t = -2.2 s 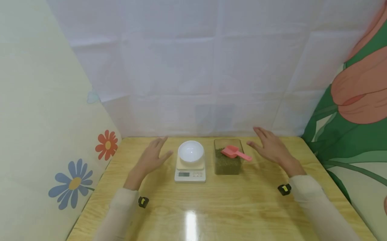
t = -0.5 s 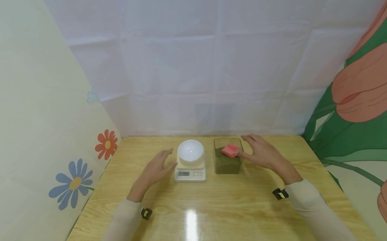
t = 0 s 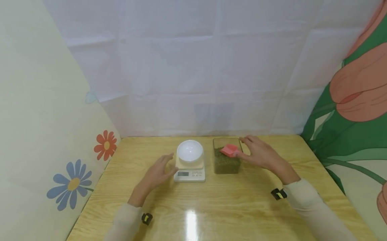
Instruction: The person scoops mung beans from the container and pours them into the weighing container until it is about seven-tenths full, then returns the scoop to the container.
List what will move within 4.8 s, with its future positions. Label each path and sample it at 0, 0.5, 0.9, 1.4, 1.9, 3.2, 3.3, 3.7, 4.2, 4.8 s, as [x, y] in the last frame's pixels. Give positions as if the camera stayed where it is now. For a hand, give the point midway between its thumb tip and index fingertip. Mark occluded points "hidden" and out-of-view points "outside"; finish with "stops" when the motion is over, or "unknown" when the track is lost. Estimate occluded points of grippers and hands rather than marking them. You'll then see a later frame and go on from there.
pink plastic scoop: [231, 151] [231, 151] [231, 151] [231, 151] [231, 152] [236, 146] stops
left hand: [176, 162] [178, 167] [180, 172] [182, 176] [182, 177] [181, 181] stops
right hand: [240, 147] [238, 151] [239, 152] [240, 157] [241, 156] [244, 146] stops

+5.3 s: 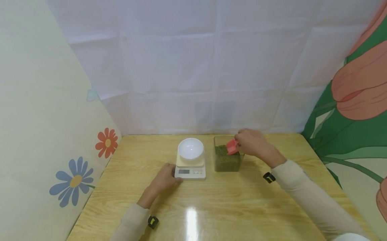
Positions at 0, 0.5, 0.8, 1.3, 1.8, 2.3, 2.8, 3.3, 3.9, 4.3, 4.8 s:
pink plastic scoop: [233, 146] [231, 146] [229, 147] [228, 148] stops
right hand: [242, 146] [240, 148] [238, 149] [234, 150] stops

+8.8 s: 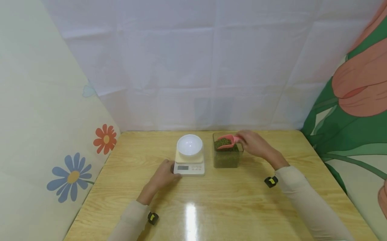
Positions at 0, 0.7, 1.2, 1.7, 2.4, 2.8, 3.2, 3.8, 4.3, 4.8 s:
pink plastic scoop: [228, 141] [229, 139] [228, 138] [228, 136] [223, 133] [218, 132] [215, 131] [212, 132] [210, 134] [208, 134]
right hand: [238, 140] [240, 139] [241, 138] [239, 137] [234, 134] [230, 133] [226, 132] [222, 133] [220, 134] [218, 134]

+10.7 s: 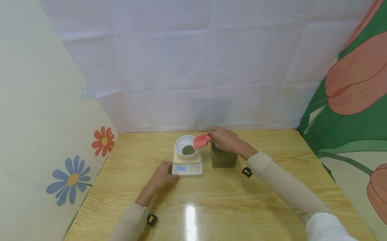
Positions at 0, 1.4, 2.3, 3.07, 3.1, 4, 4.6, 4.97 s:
pink plastic scoop: [202, 141] [209, 138] [218, 137] [227, 136] [227, 136] [231, 139] stops
right hand: [209, 140] [218, 138] [228, 137] [237, 136] [237, 136] [240, 138] stops

